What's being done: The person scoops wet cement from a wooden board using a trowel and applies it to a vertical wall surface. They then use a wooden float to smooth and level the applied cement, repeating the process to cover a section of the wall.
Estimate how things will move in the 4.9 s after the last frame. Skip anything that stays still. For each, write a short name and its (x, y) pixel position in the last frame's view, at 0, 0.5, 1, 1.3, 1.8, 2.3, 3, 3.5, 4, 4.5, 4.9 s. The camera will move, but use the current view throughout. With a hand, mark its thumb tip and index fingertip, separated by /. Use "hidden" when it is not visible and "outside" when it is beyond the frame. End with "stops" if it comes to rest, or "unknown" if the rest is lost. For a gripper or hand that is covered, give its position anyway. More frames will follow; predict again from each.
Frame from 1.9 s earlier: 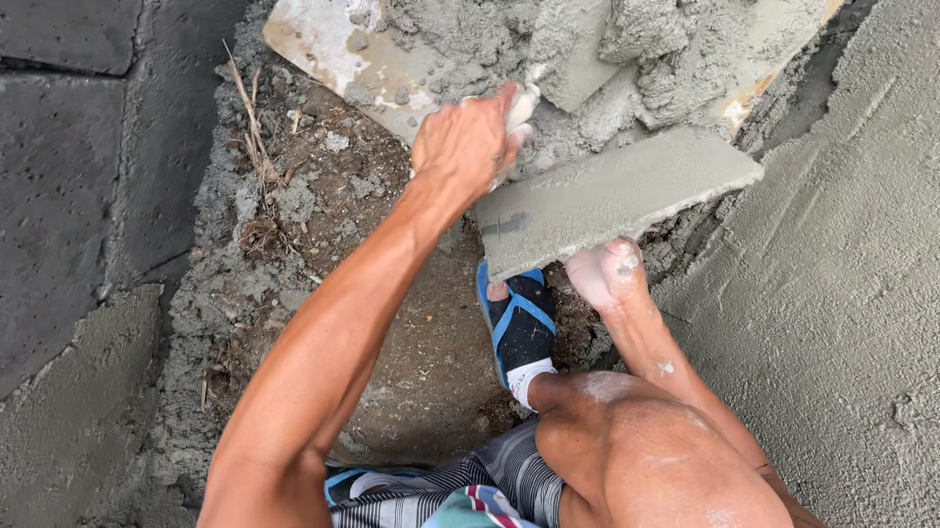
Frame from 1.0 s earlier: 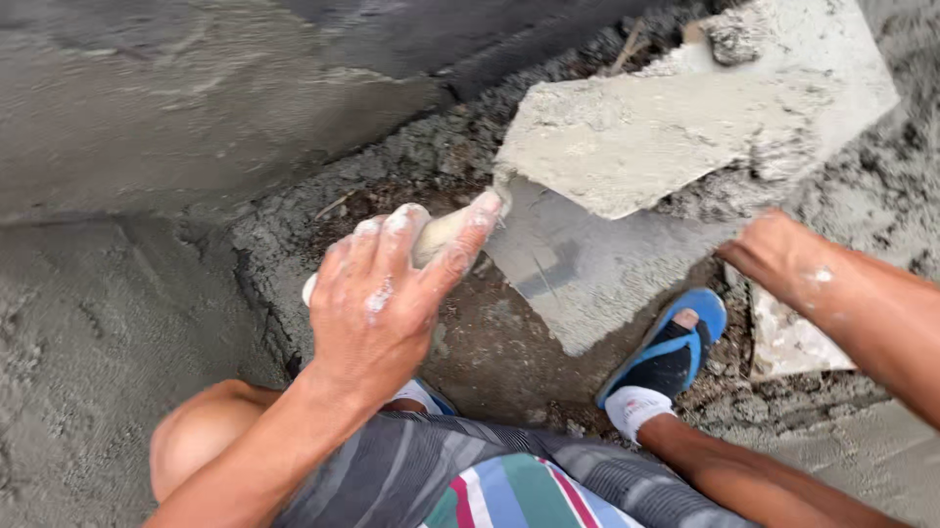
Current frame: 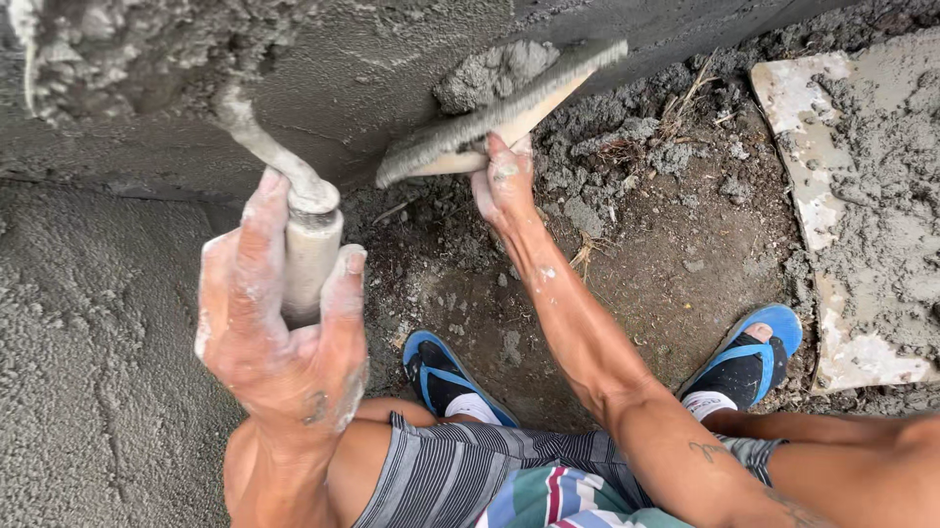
pointed metal trowel with wooden handle: (184, 62) (63, 53) (2, 74) (6, 84) outside outside outside outside outside outside outside
orange plastering float with wooden handle: (502, 117) (476, 84) (393, 49) (362, 35) (250, 14) (449, 167) (446, 90) (308, 50) outside (401, 112) (245, 58)
left hand: (345, 254)/(277, 193) (316, 245)/(197, 199) (259, 262)/(149, 221) (249, 275)/(107, 235) (239, 292)/(88, 264) (140, 379)/(11, 342) (204, 285)/(116, 228) (160, 303)/(47, 243) (66, 413)/outside (110, 378)/(2, 295) (80, 341)/outside
right hand: (484, 131)/(497, 114) (463, 117)/(505, 79) (396, 90)/(458, 25) (361, 68)/(405, 21) (232, 70)/outside (429, 209)/(441, 157) (431, 122)/(459, 91) (305, 96)/(381, 43) (125, 218)/(153, 136) (381, 144)/(419, 107) (221, 126)/(293, 60)

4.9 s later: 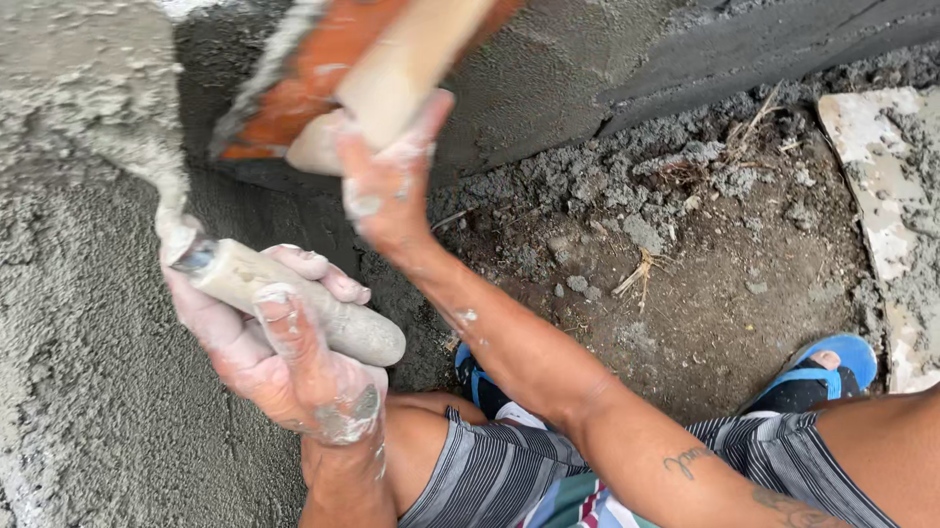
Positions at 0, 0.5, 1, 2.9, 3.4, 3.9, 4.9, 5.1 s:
pointed metal trowel with wooden handle: (125, 125) (170, 131) (130, 137) (730, 169) (853, 276) (937, 271) (776, 151) (693, 181)
orange plastering float with wooden handle: (374, 66) (589, 111) (397, 45) hidden hidden outside (736, 211) (676, 236)
left hand: (275, 293)/(183, 245) (316, 313)/(211, 253) (290, 311)/(191, 255) (643, 262)/(638, 217) (811, 264)/(779, 253) (903, 269)/(885, 251) (629, 227)/(688, 177) (565, 244)/(607, 198)
right hand: (345, 125)/(412, 70) (571, 145)/(625, 103) (386, 74)/(446, 41) unknown

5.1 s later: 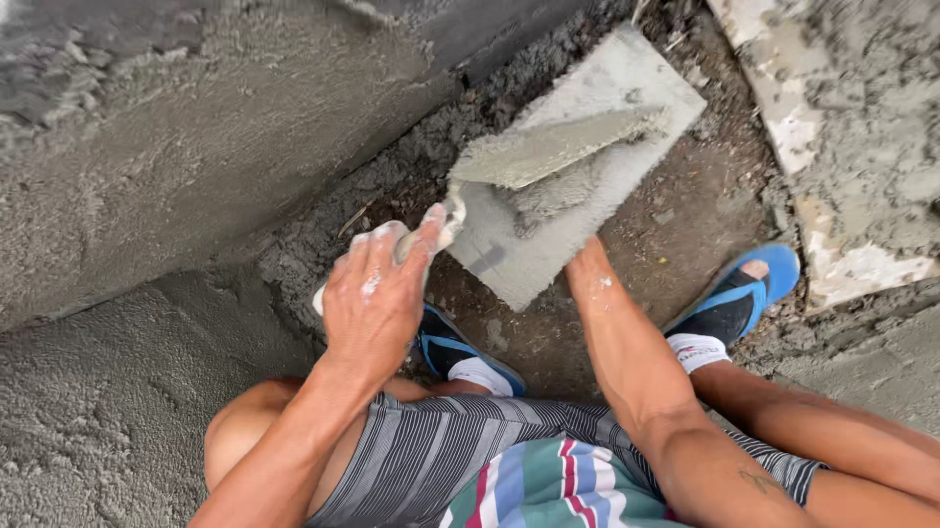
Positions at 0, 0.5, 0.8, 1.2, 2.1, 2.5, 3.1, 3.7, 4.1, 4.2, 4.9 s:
pointed metal trowel with wooden handle: (521, 158) (318, 160) (331, 170) (352, 158) (336, 141) (332, 105) (555, 132) (816, 230) (888, 202) (851, 223) outside
orange plastering float with wooden handle: (570, 173) (483, 148) (467, 121) (496, 108) (479, 96) (483, 103) (852, 207) outside outside outside (844, 266)
left hand: (412, 265)/(432, 210) (335, 295)/(297, 254) (340, 312)/(303, 267) (357, 320)/(319, 269) (351, 302)/(308, 249) (355, 269)/(313, 218) (479, 246)/(473, 202) (762, 206)/(741, 195) (840, 183)/(809, 173) (813, 183)/(789, 172) (867, 155)/(889, 125)
right hand: (551, 135)/(524, 127) (475, 141)/(453, 121) (457, 121)/(457, 113) (462, 123)/(463, 118) (456, 117)/(460, 108) (488, 114)/(478, 100) outside/(889, 161) outside outside/(937, 323) outside/(931, 330) (856, 264)/(818, 237)

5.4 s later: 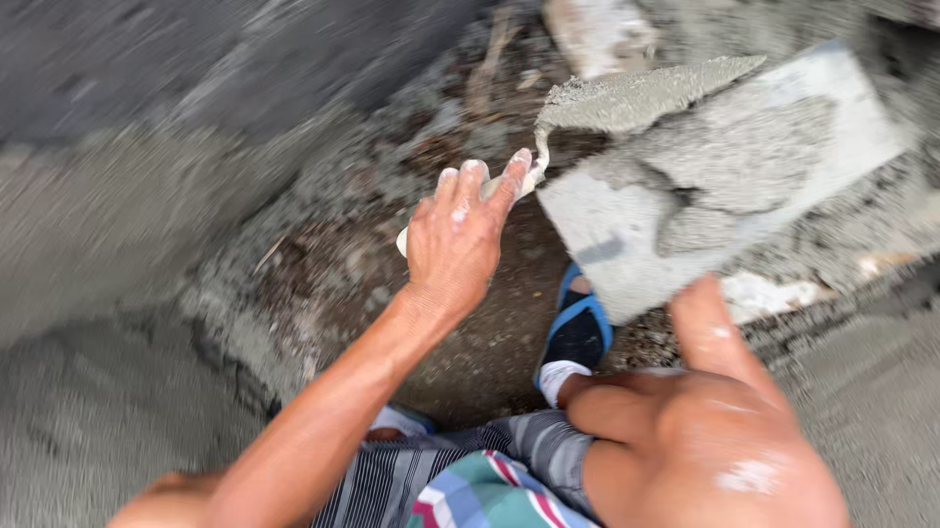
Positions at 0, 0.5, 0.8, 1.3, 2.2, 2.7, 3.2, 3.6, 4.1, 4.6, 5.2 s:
pointed metal trowel with wooden handle: (602, 106) (285, 319) (288, 336) (279, 343) (289, 341) (285, 339) (309, 337) (304, 340) (305, 347) (300, 353) (301, 341)
orange plastering float with wooden handle: (723, 179) (473, 192) (380, 143) (352, 141) (265, 152) (128, 192) (377, 167) (358, 152) (256, 158) (180, 227) (284, 167)
left hand: (488, 217)/(514, 162) (230, 372)/(239, 363) (232, 424)/(231, 379) (227, 426)/(226, 383) (240, 422)/(238, 373) (240, 412)/(236, 366) (254, 402)/(251, 377) (248, 399)/(253, 382) (246, 399)/(262, 376) (252, 387)/(250, 374) (248, 392)/(262, 371)
right hand: (687, 163)/(663, 140) (459, 194)/(455, 173) (359, 161)/(373, 133) (345, 158)/(370, 126) (277, 173)/(308, 116) (146, 198)/(183, 149) (346, 205)/(352, 174) (342, 165)/(351, 144) (255, 176)/(290, 120) (185, 284)/(207, 226) (267, 187)/(281, 159)

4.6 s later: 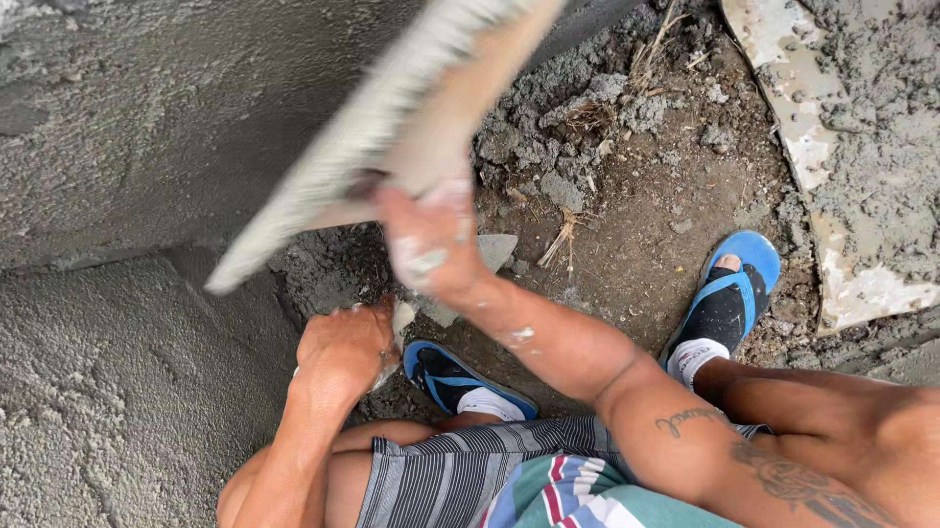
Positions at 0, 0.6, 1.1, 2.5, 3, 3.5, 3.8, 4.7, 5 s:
pointed metal trowel with wooden handle: (433, 305) (437, 292) (436, 295) (874, 131) outside (759, 49) (439, 143) (475, 203) (467, 219)
orange plastering float with wooden handle: (404, 125) (446, 109) (359, 106) outside (882, 226) (908, 103) (760, 91) outside outside
left hand: (383, 334)/(375, 322) (378, 339)/(385, 321) (383, 337)/(388, 321) (811, 118)/(816, 96) (852, 136)/(937, 78) (555, 169)/(632, 106) (404, 250)/(407, 202) (455, 249)/(460, 243) (455, 269)/(461, 262)
right hand: (390, 189)/(428, 130) (426, 127)/(441, 102) (378, 136)/(394, 86) outside (900, 237)/(849, 208) (902, 120)/(815, 109) (828, 36)/(732, 16) outside outside

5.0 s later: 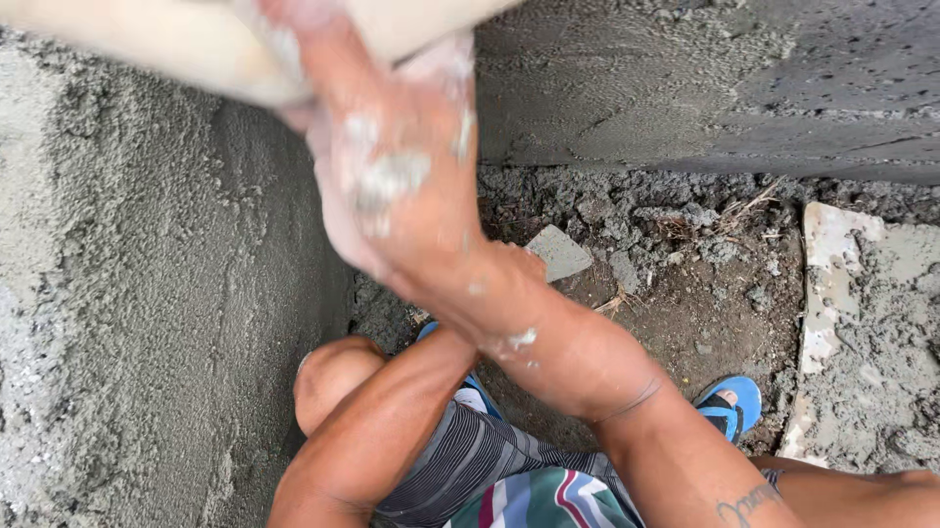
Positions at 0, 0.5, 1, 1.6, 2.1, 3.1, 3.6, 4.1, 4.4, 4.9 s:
pointed metal trowel with wooden handle: (555, 254) (561, 252) (552, 250) (489, 271) (555, 250) (475, 274) (466, 279) (469, 279) (546, 274) (602, 281)
orange plastering float with wooden handle: (264, 37) (476, 127) (370, 33) (493, 106) (402, 51) (442, 47) (508, 90) (492, 47) outside (908, 332)
left hand: (525, 286)/(527, 283) (536, 268)/(538, 266) (529, 284)/(533, 281) (552, 270)/(556, 267) (552, 281)/(557, 275) (547, 275)/(551, 268) (530, 276)/(530, 270) (516, 291)/(521, 282) (520, 285)/(520, 274) (526, 289)/(538, 264)
right hand: (386, 78)/(365, 47) (441, 156)/(452, 134) (288, 19)/(291, 3) (443, 136)/(463, 108) (346, 62)/(360, 32) (408, 77)/(429, 51) (498, 129)/(503, 103) (498, 46)/(501, 21) (476, 44)/(469, 6) outside

